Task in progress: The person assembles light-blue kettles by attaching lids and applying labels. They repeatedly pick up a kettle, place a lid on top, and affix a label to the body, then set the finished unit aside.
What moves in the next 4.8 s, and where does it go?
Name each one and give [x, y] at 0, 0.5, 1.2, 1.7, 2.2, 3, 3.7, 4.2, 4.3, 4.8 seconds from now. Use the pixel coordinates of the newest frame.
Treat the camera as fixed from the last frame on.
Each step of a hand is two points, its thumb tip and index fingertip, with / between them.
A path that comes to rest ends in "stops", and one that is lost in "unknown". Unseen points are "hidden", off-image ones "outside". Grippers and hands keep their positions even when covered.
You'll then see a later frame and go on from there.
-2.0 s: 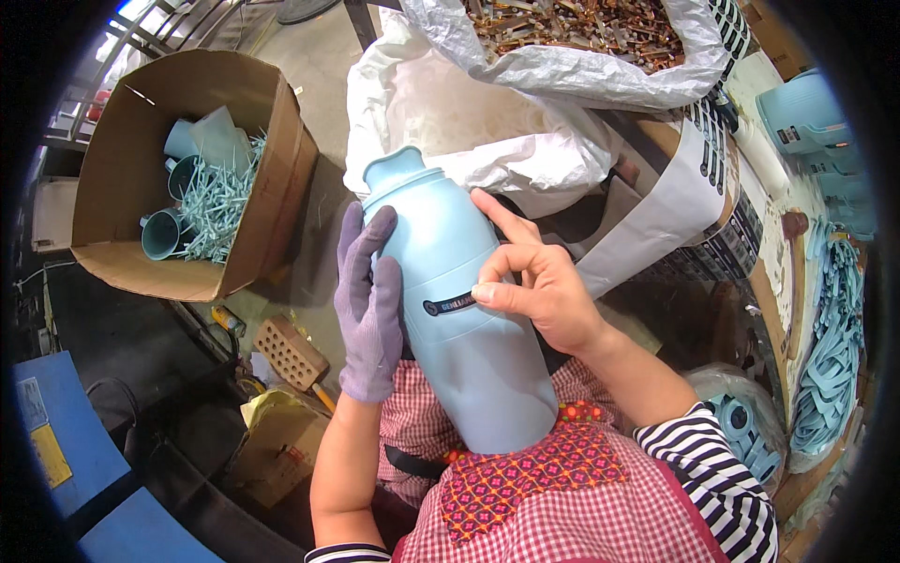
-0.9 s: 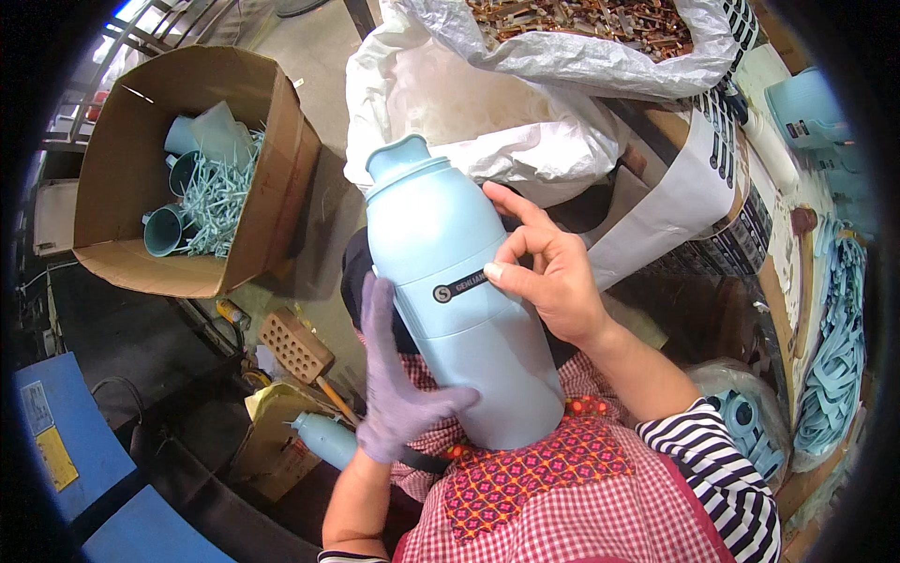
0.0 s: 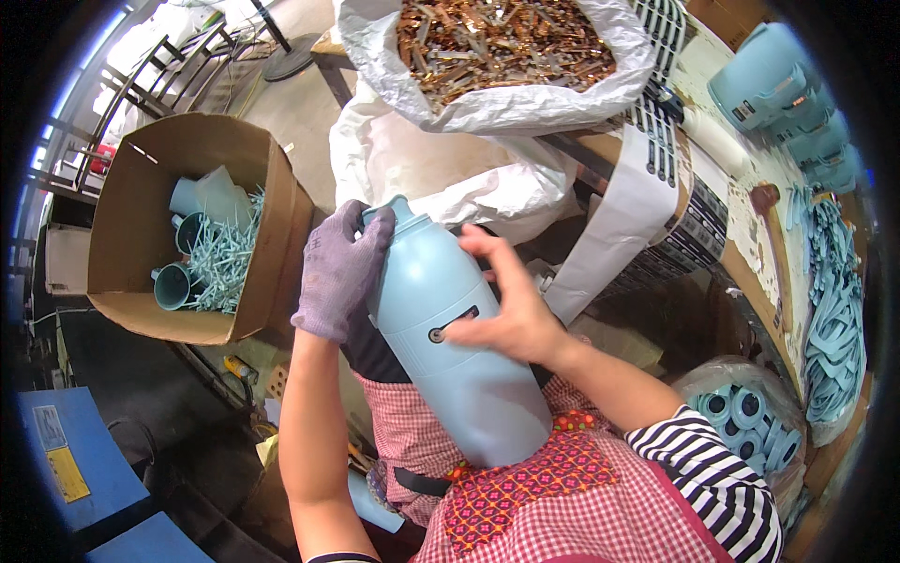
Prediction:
light-blue kettle body: [453, 335] [431, 348] [442, 335] [443, 338] [442, 353] [471, 310] [463, 325] [493, 347] [477, 355] [529, 369]
black barcode label: hidden [698, 194] [655, 245] [508, 426] [478, 446] [518, 338] [520, 335] [579, 363] hidden hidden
round light-blue screw cap: hidden hidden hidden hidden hidden [683, 394] [668, 326] [660, 298] [636, 289] [606, 378]
left hand: [386, 214]/[367, 227] [320, 249]/[336, 218] [377, 224]/[386, 209] [382, 208]/[391, 208] [364, 207]/[386, 214] [313, 292]/[341, 267] [326, 363]/[334, 339] [262, 406]/[262, 358] [246, 417]/[235, 364] [389, 415]/[346, 350]
right hand: [447, 329]/[462, 247] [686, 192]/[684, 188] [640, 275]/[646, 265] [501, 417]/[504, 409] [564, 382]/[586, 330] [696, 393]/[701, 391] [653, 395]/[683, 335] [657, 326]/[643, 294] [648, 286]/[621, 271] [678, 296]/[671, 301]

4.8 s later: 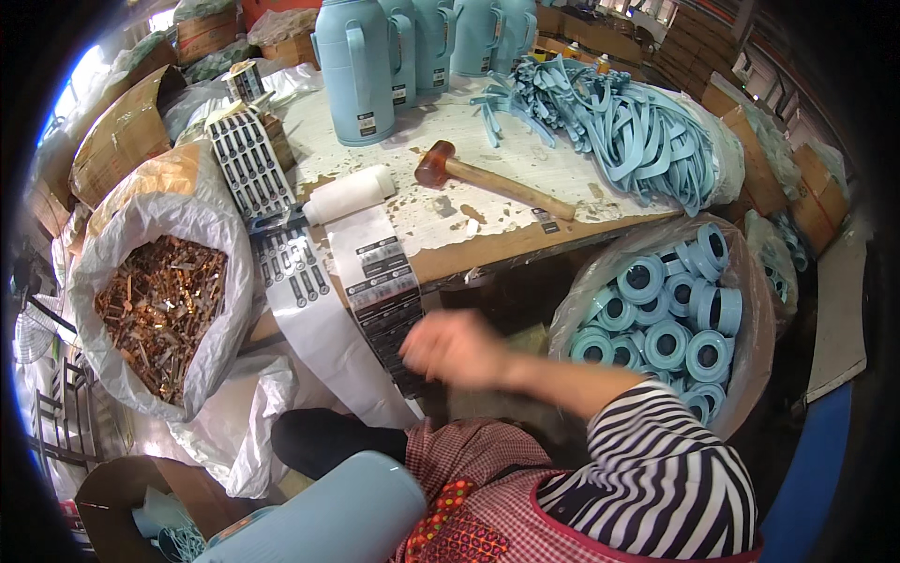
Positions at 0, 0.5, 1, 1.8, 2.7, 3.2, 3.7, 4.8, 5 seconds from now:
light-blue kettle body: [323, 521] [318, 532] outside [325, 561] [228, 468] [396, 60] hidden [373, 61] [373, 61]
light-blue carrying strap handle: hidden hidden [189, 532] [147, 523] outside hidden hidden hidden hidden
left hand: outside outside [267, 487]/[149, 422] outside [163, 518]/[152, 499] outside outside outside outside
right hand: [416, 349]/[423, 352] [617, 143]/[594, 135] [267, 475]/[236, 474] [266, 510]/[284, 514] [301, 409]/[292, 391] [410, 45]/[427, 56] [389, 87]/[394, 90] [305, 169]/[304, 163] [319, 309]/[305, 308]

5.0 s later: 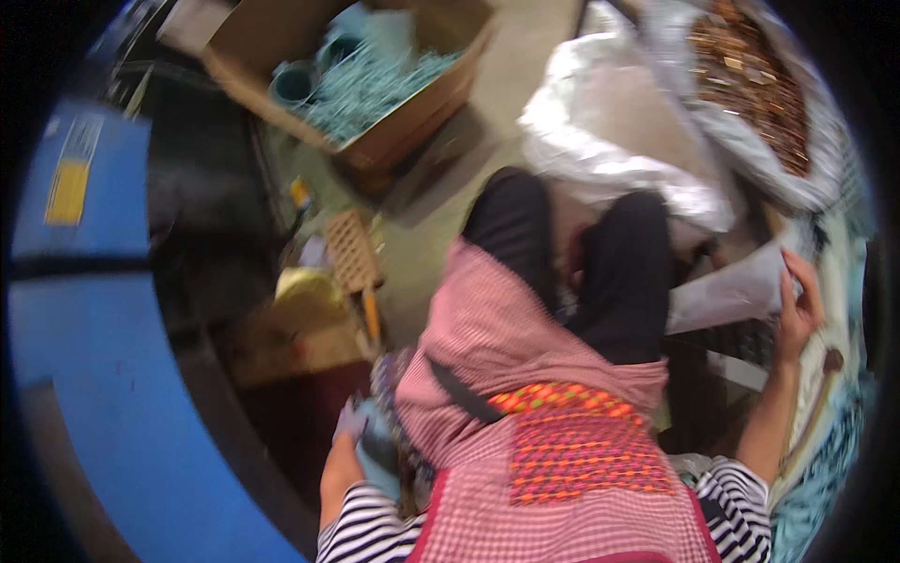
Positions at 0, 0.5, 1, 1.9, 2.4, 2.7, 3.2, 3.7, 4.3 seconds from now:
light-blue kettle body: [377, 450] [380, 478] [307, 318] [368, 292] outside [379, 185] [543, 290] [538, 315] [571, 340]
translucent white sealing ring: hidden hidden hidden hidden [619, 124] [730, 157] [709, 359] hidden hidden
left hand: [369, 413]/[349, 398] [391, 429]/[373, 419] [247, 382]/[236, 379] [180, 305]/[201, 259] [191, 67]/[186, 78] [510, 325]/[369, 156] [634, 441]/[650, 395] [660, 498]/[704, 407] [507, 349]/[473, 264]
right hand: [785, 272]/[785, 257] [705, 272]/[704, 270] [508, 198]/[507, 188] [597, 147]/[601, 147] [620, 139]/[624, 138] [733, 220]/[731, 198] [716, 456]/[735, 434] [822, 428]/[816, 400] [738, 98]/[738, 94]

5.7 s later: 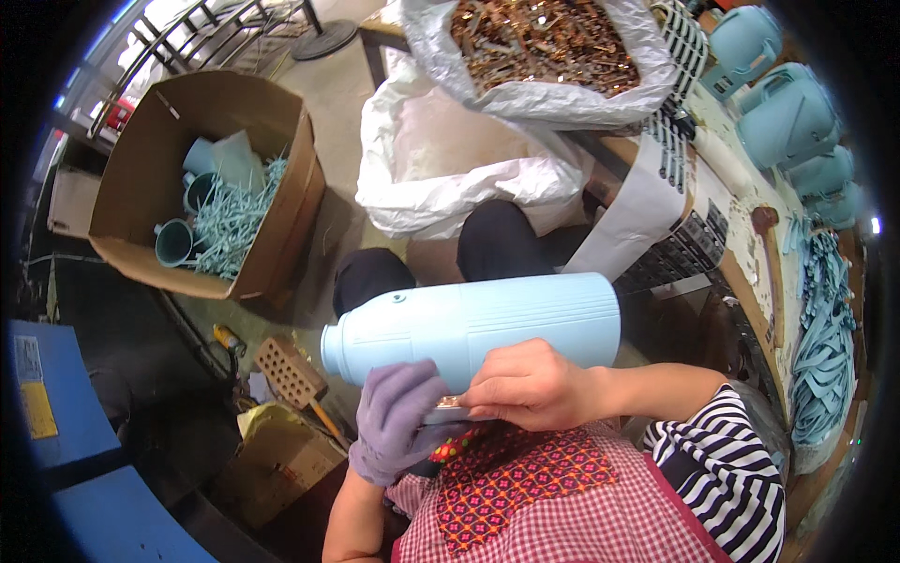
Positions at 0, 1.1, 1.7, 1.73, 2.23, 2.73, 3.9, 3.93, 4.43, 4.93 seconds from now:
light-blue kettle body: [475, 331] [494, 366] [482, 372] [482, 373] [503, 375] [670, 276] [426, 318] [429, 318] [451, 316] [457, 300]
narrow black brand sticker: hidden hidden hidden hidden hidden hidden hidden hidden [645, 162] [485, 276]
copper-coloured trim strip: [453, 403] [475, 189] [441, 317] [440, 320] [463, 317] [695, 210] [457, 253] [457, 253] hidden hidden
left hand: [463, 423]/[438, 385] [426, 321]/[425, 303] [416, 304]/[430, 285] [415, 304]/[430, 286] [447, 318]/[438, 286] [594, 167]/[592, 173] [341, 168]/[333, 191] [331, 188]/[322, 211] [403, 183]/[378, 210] [400, 243]/[385, 214]
right hand: [478, 422]/[470, 403] [497, 195]/[493, 184] [465, 315]/[471, 307] [464, 318]/[470, 309] [470, 327]/[484, 311] [770, 231]/[788, 212] [734, 203]/[743, 186] [715, 186]/[721, 168] [648, 152]/[651, 145] [506, 273]/[504, 268]

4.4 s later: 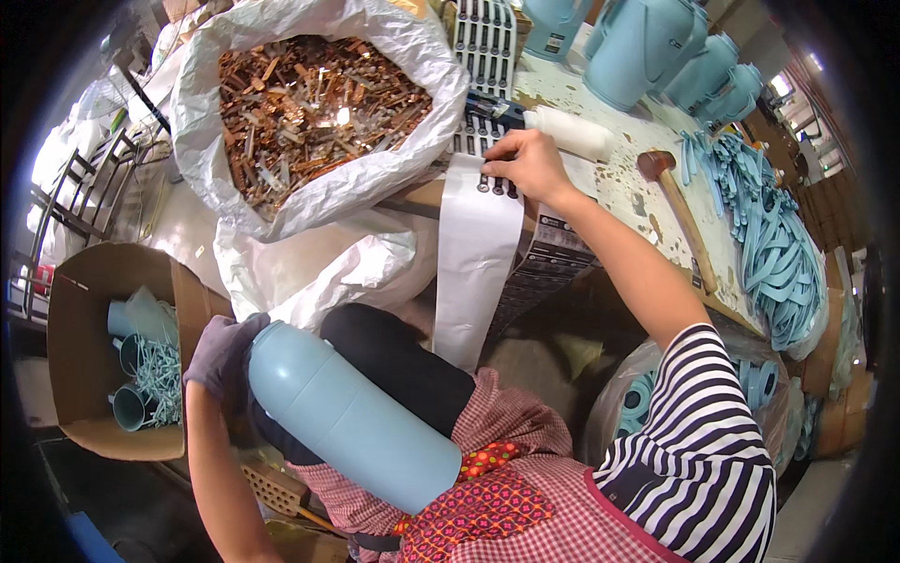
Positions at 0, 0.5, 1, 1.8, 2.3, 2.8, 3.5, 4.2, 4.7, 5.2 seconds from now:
light-blue kettle body: [352, 415] [338, 412] [331, 408] [358, 413] [345, 427] [358, 407] [360, 404] [261, 413] [333, 361] [357, 366]
narrow black brand sticker: [485, 179] [336, 397] [319, 405] [341, 397] hidden hidden hidden hidden hidden hidden
black barcode label: hidden hidden hidden hidden [575, 199] [530, 243] [433, 469] [268, 469] [379, 368] [356, 390]
left hand: [262, 318]/[253, 349] [270, 384]/[254, 358] [278, 387]/[259, 358] [280, 308]/[259, 317] [230, 338]/[246, 339] [260, 328]/[270, 318] [272, 307]/[278, 319] [192, 367]/[212, 359] [190, 382]/[199, 355] [223, 404]/[224, 372]
right hand: [485, 168]/[486, 157] [350, 389]/[351, 382] [328, 396]/[333, 394] [317, 413]/[323, 320] [573, 192]/[578, 181] [529, 265]/[534, 259] [415, 469]/[416, 455] [657, 399]/[655, 404] [695, 411]/[705, 403] [621, 402]/[633, 411]

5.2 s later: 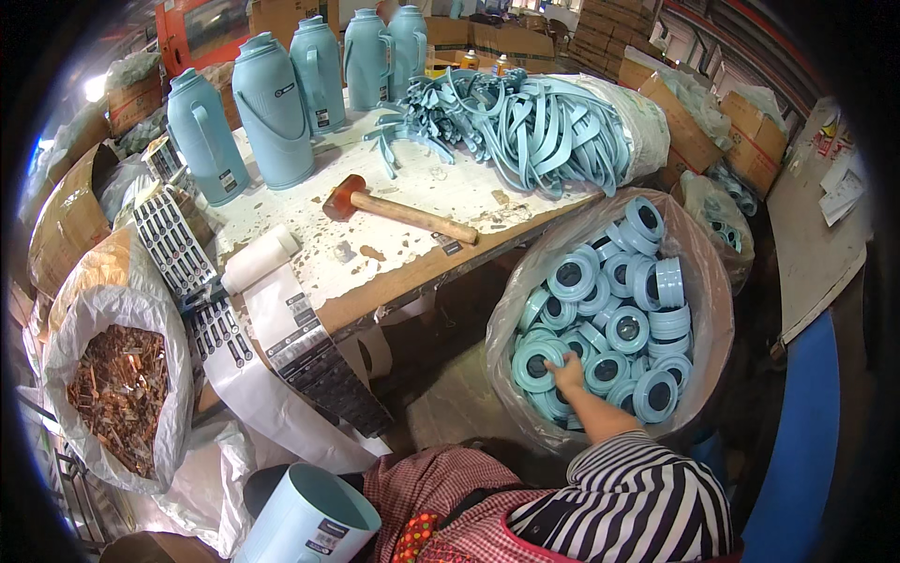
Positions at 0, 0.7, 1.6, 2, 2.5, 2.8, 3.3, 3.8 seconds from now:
light-blue kettle body: [307, 521] [294, 556] outside outside outside outside outside outside
round light-blue screw cap: [539, 366] [396, 488] [317, 485] [374, 520] hidden hidden hidden hidden
light-blue carrying strap handle: hidden hidden hidden hidden hidden [430, 174] [147, 544] [190, 528]
right hand: [544, 363]/[564, 357] [426, 514]/[402, 493] [293, 477]/[293, 486] [334, 503]/[349, 505] [561, 186]/[567, 183] [424, 215]/[431, 230] outside [236, 517]/[275, 525]

